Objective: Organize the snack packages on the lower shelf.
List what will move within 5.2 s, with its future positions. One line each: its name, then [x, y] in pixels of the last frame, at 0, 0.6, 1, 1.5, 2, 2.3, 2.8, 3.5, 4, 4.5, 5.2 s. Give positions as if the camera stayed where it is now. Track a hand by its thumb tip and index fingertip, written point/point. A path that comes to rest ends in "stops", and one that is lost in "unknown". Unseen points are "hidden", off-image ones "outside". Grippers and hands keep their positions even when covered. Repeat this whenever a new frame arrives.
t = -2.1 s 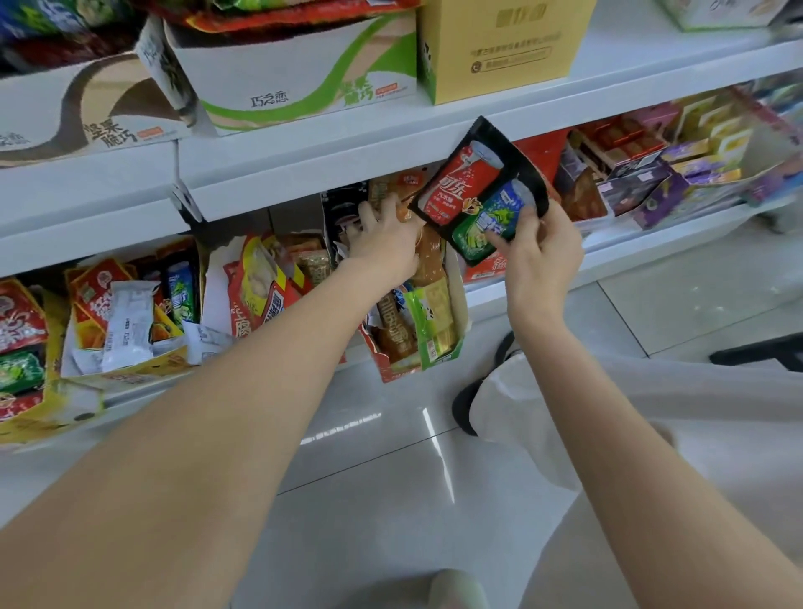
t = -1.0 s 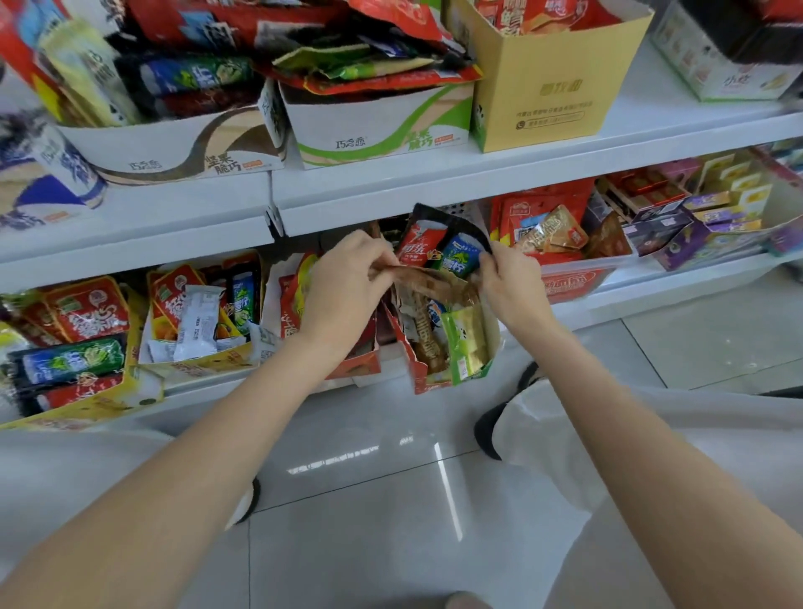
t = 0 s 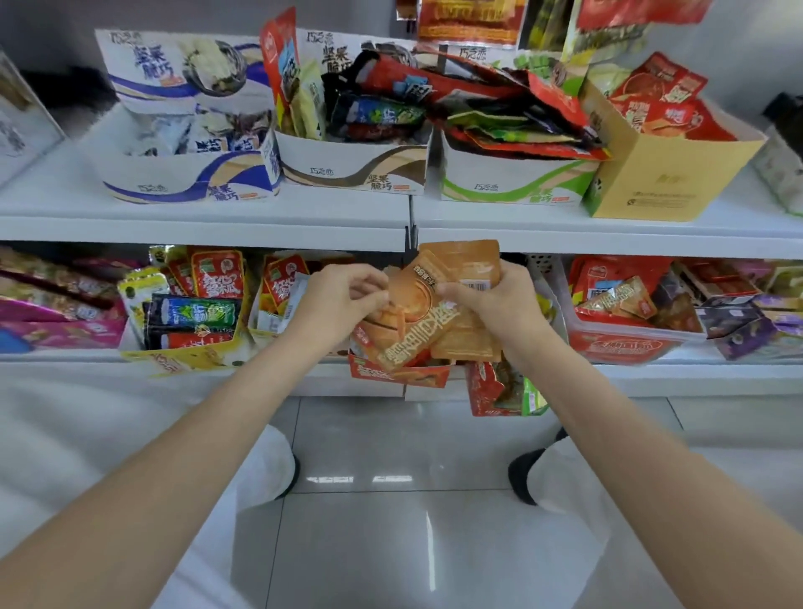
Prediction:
pair of orange dried tofu packets: [433, 308] [378, 322] [405, 321] [482, 319] [513, 322] [497, 306] [428, 305] [435, 308] [439, 293] [415, 311] [415, 329]
red spicy peanut bags: [391, 306] [391, 306] [391, 306] [391, 306] [419, 334] [390, 322] [370, 314] [359, 309] [351, 293] [361, 320] [364, 317]
white and blue chocolate bar: hidden hidden hidden hidden hidden [412, 353] [412, 353] [412, 353] [394, 325] [358, 303] [363, 308]
left hand: [388, 292]/[391, 283] [366, 316]/[372, 316] [359, 309]/[368, 303] [392, 311]/[399, 309] [422, 320]/[458, 303] [377, 307]/[385, 297] [348, 317]/[365, 306] [395, 343]/[407, 339] [379, 313]/[382, 317] [346, 293]/[348, 286] [348, 297]/[353, 292]
right hand: [433, 286]/[442, 272] [389, 273]/[377, 290] [418, 327]/[427, 296] [477, 297]/[490, 277] [522, 299]/[517, 293] [507, 286]/[501, 278] [444, 291]/[443, 280] [464, 291]/[460, 300] [473, 270]/[469, 279] [443, 285]/[444, 299] [441, 318]/[434, 311]

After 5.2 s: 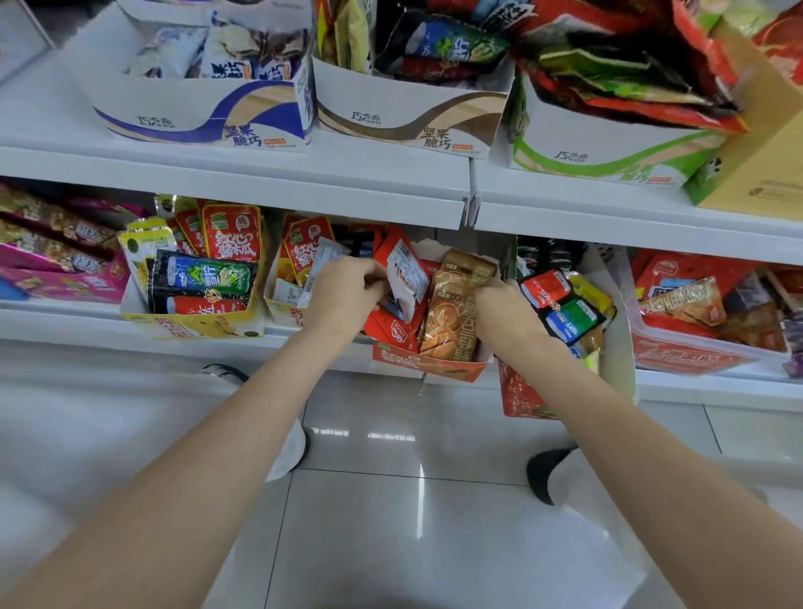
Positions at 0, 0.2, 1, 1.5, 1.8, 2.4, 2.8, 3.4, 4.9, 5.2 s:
red spicy peanut bags: [397, 299] [394, 300] [394, 300] [394, 300] [394, 300] [394, 300] [396, 288] [424, 267] [440, 319] [440, 319]
white and blue chocolate bar: [400, 291] [415, 269] [409, 192] outside [216, 39] [226, 49] [226, 49] [226, 49] [226, 49] hidden
purple and brown chocolate bar: hidden hidden hidden hidden hidden hidden hidden [397, 321] [325, 122] [212, 11]
left hand: [383, 276]/[388, 270] [404, 271]/[398, 269] [393, 189]/[412, 162] [196, 110]/[198, 68] [187, 115]/[199, 61] [307, 251]/[326, 229] [380, 307]/[380, 305] [364, 272]/[373, 261] [247, 83]/[263, 94] [125, 80]/[135, 72]
right hand: [485, 308]/[476, 298] [431, 315]/[435, 266] [452, 181]/[449, 113] outside [235, 12]/outside [425, 275]/[416, 270] [394, 347]/[408, 295] [464, 281]/[462, 268] [335, 126]/[337, 79] [244, 16]/outside

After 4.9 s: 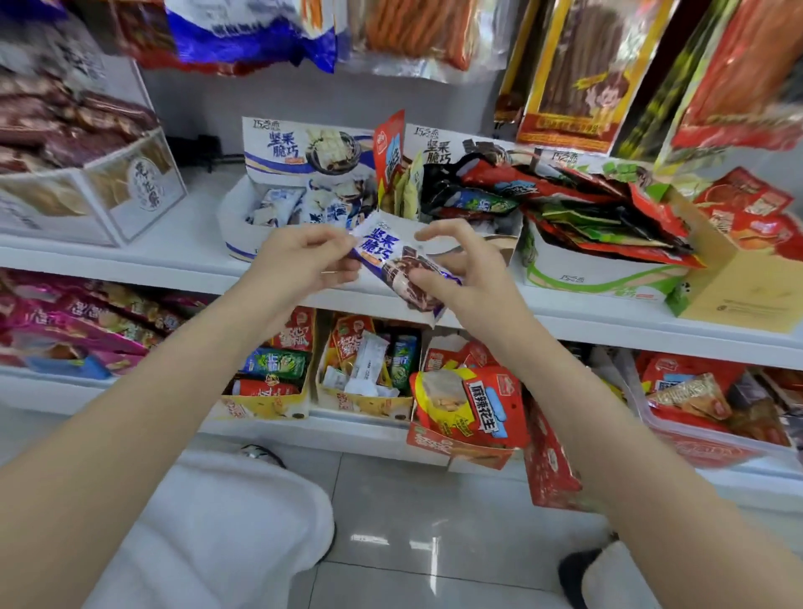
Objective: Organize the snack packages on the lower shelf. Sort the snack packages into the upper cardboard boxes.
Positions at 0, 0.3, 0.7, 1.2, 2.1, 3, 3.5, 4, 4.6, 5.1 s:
purple and brown chocolate bar: [401, 264] [323, 190] [294, 196] [295, 203] stops
green and white chocolate bar: [335, 378] [335, 378] [335, 378] [335, 378] [366, 379] [406, 335] [411, 259] [432, 259] [523, 253] [687, 251]
brown and white chocolate bar: [366, 363] [366, 363] [366, 363] [366, 363] [385, 352] [488, 331] [493, 220] [484, 227] hidden hidden
left hand: [350, 238]/[360, 245] [257, 228]/[258, 220] [254, 239]/[260, 214] [248, 233]/[264, 212] [355, 358]/[347, 358] [395, 324]/[395, 298] [414, 226]/[428, 187] [429, 242]/[420, 236] [499, 236]/[505, 231] [581, 196]/[577, 197]
right hand: [410, 267]/[413, 240] [344, 193]/[317, 179] [291, 203]/[292, 210] [365, 218]/[347, 200] [417, 383]/[409, 365] [496, 357]/[491, 343] [512, 222]/[510, 205] [508, 234]/[499, 222] [526, 275]/[550, 235] [713, 278]/[694, 249]

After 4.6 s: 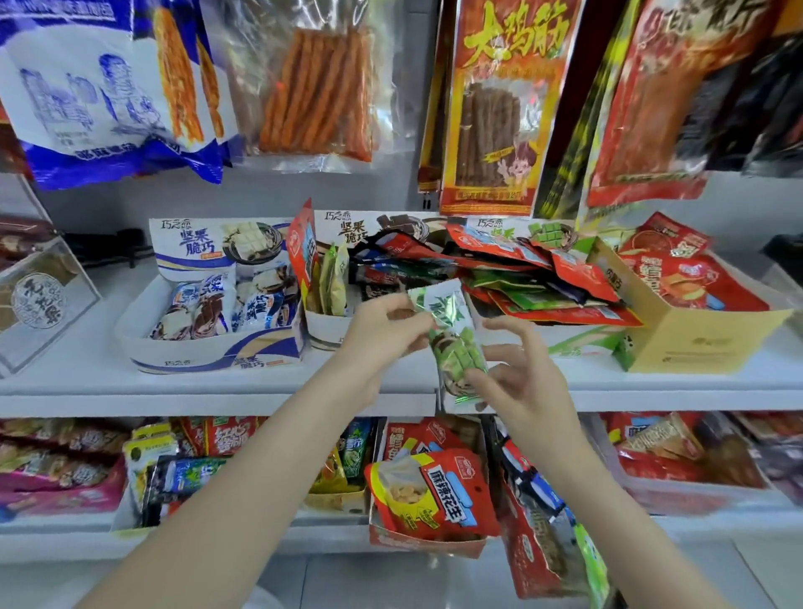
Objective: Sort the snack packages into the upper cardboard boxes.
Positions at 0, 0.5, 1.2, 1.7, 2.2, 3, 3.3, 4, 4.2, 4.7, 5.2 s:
red spicy peanut bags: [433, 495] [433, 495] [433, 495] [433, 495] [433, 495] [430, 499] [459, 496] [701, 532] [802, 541] outside outside
green and white chocolate bar: [453, 345] [617, 336] [561, 306] [542, 317] [511, 309] [523, 308] stops
clear plastic basket with red label: [678, 477] [678, 477] [678, 477] [678, 477] [678, 477] [678, 477] [678, 477] [678, 477] [679, 477] [682, 477] [698, 509]
left hand: [430, 322]/[435, 317] [509, 271]/[507, 270] [483, 287]/[484, 282] [478, 314]/[483, 302] [474, 335]/[489, 303] [383, 495]/[383, 444] [427, 492]/[427, 494] [657, 460]/[640, 495] [662, 462]/[666, 464] [645, 493]/[656, 478] [689, 554]/[685, 537]
right hand: [461, 367]/[476, 327] [648, 361]/[624, 329] [594, 306]/[577, 300] [537, 318]/[544, 308] [536, 319]/[516, 307] [465, 502]/[466, 481] [506, 481]/[500, 474] [737, 492]/[722, 478] [790, 471]/outside outside outside

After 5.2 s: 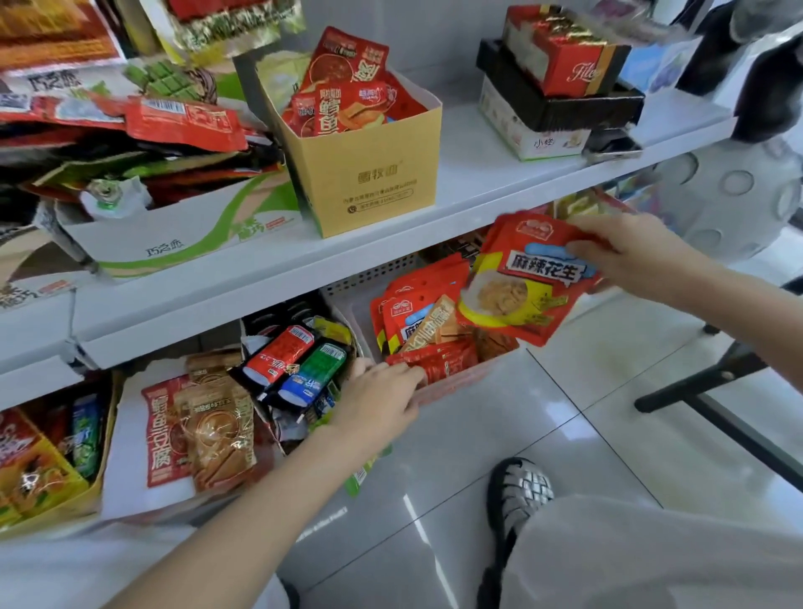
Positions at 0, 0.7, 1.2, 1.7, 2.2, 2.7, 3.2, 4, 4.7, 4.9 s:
red spicy peanut bags: [527, 276] [509, 260] [475, 251] [443, 263] [435, 301] [420, 277] [416, 266] stops
clear plastic basket with red label: [433, 345] [440, 341] [442, 341] [440, 340] [437, 340] [429, 340] [432, 345] [426, 331] [416, 334] [416, 334]
orange dried tofu packet: [433, 326] [433, 326] [433, 326] [433, 326] [433, 326] [433, 326] [433, 326] [433, 326] [436, 310] [389, 347]
orange dried tofu packet: [496, 342] [496, 342] [496, 342] [496, 342] [496, 342] [496, 342] [496, 342] [472, 295] [515, 250] [537, 358]
left hand: [427, 390]/[429, 375] [438, 390]/[409, 298] [442, 394]/[422, 341] [439, 386]/[434, 350] [437, 383]/[432, 340] [431, 379]/[398, 310] [383, 316]/[378, 298] [407, 330]/[399, 295] [402, 298]/[402, 301] [355, 337]/[363, 332]
right hand: [567, 239]/[549, 240] [556, 234]/[550, 244] [530, 230]/[517, 225] [487, 219]/[478, 227] [470, 274]/[464, 272] [445, 269]/[443, 257] [486, 309]/[473, 286] [484, 287]/[485, 275] [529, 202]/[530, 198] [516, 282]/[508, 266]

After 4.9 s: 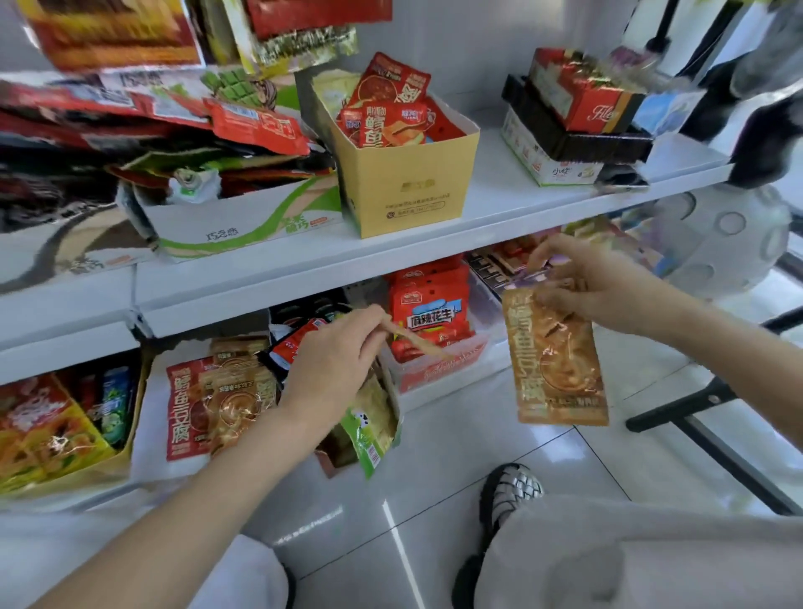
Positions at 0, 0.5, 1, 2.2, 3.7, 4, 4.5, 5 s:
orange dried tofu packet: [417, 340] [115, 443] [52, 442] [149, 433] [185, 422] stops
orange dried tofu packet: [555, 355] [307, 426] [133, 401] [194, 434] [183, 432] stops
left hand: [386, 329]/[393, 326] [200, 387]/[162, 356] [170, 446]/[173, 430] [145, 463]/[163, 434] [65, 447]/[89, 415] [5, 490]/[12, 466] outside outside
right hand: [535, 291]/[529, 276] [322, 331]/[301, 339] [168, 385]/[189, 406] [225, 396]/[219, 394] [234, 421]/[210, 410] [74, 435]/[51, 414] [64, 454]/[54, 424] [69, 397]/[58, 378]

